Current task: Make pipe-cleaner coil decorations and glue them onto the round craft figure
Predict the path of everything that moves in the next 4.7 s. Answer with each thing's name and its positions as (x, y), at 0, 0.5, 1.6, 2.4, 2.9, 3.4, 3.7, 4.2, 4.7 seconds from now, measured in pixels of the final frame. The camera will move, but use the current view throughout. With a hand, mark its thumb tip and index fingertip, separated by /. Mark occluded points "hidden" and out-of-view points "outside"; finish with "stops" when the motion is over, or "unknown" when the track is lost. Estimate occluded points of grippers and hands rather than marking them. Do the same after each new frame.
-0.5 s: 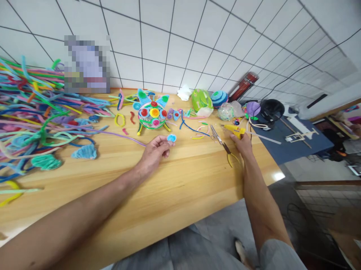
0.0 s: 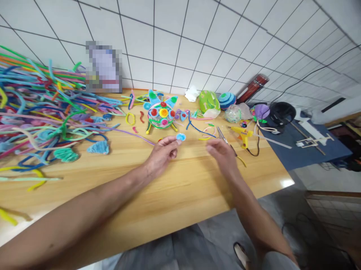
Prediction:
small blue pipe-cleaner coil: (181, 137) (181, 134) (180, 109) (178, 110) stops
left hand: (184, 142)/(179, 141) (184, 140)/(182, 138) (167, 125)/(158, 110) stops
right hand: (208, 147)/(209, 145) (182, 138)/(184, 137) (180, 108)/(182, 108) (179, 110)/(180, 109) stops

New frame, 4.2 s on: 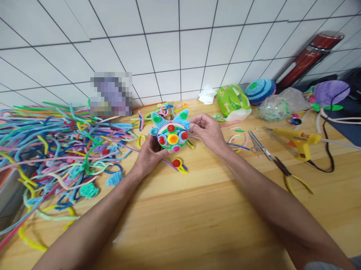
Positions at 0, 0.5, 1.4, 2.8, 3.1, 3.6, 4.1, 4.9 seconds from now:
left hand: (175, 150)/(166, 132) (174, 151)/(166, 132) (174, 150)/(166, 133) (171, 150)/(164, 134) (171, 150)/(163, 134) (156, 143)/(156, 131) (155, 136)/(154, 137) (167, 152)/(161, 134)
right hand: (188, 125)/(191, 124) (188, 126)/(191, 124) (185, 127)/(189, 125) (183, 135)/(185, 128) (183, 136)/(185, 127) (185, 127)/(187, 123) stops

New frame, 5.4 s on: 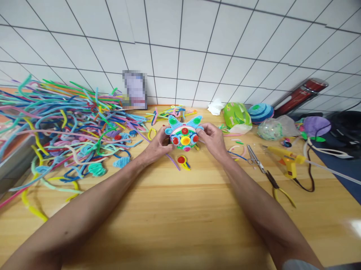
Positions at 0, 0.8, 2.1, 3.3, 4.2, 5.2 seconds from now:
right hand: (197, 129)/(197, 131) (201, 126)/(201, 125) (196, 128)/(198, 130) (204, 121)/(203, 123) (202, 134)/(203, 128) (193, 140)/(192, 134)

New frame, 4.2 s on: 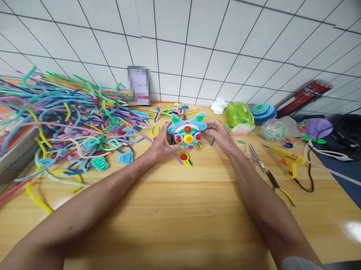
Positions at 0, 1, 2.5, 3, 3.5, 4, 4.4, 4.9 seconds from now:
round colorful craft figure: (187, 137) (186, 130) (186, 134) (186, 129) stops
left hand: (185, 148)/(176, 122) (184, 141)/(178, 129) (176, 142)/(175, 129) (178, 138)/(180, 128) (178, 138)/(178, 127) (178, 138)/(177, 127) (178, 137)/(178, 128) (174, 135)/(174, 129)
right hand: (205, 132)/(206, 127) (196, 137)/(195, 131) (201, 148)/(204, 139) (192, 142)/(195, 133) (193, 141)/(196, 133) stops

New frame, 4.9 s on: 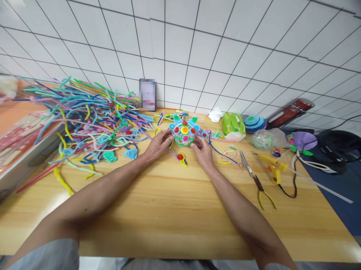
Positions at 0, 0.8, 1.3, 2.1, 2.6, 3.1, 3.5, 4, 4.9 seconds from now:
left hand: (173, 137)/(174, 132) (159, 126)/(158, 125) (222, 226)/(206, 225) (181, 216)/(181, 213) (174, 178)/(172, 193) (169, 163)/(174, 175) (173, 192)/(181, 174) (175, 185)/(174, 182) (191, 216)/(186, 215)
right hand: (191, 144)/(193, 137) (195, 171)/(197, 174) (180, 248)/(172, 224) (144, 222)/(137, 213) (148, 208)/(148, 206) (156, 181)/(153, 184) (162, 166)/(157, 166) (224, 171)/(221, 181) (238, 146)/(234, 150)

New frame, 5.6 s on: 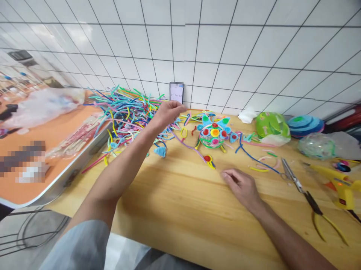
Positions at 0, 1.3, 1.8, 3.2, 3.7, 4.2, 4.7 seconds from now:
left hand: (186, 106)/(183, 112) (176, 112)/(178, 113) (185, 114)/(186, 116) (198, 127)/(197, 128) stops
right hand: (224, 173)/(222, 178) (223, 172)/(222, 177) (223, 172)/(222, 177) (241, 165)/(237, 169) (248, 130)/(244, 130) (240, 132)/(239, 135) (251, 125)/(250, 128)

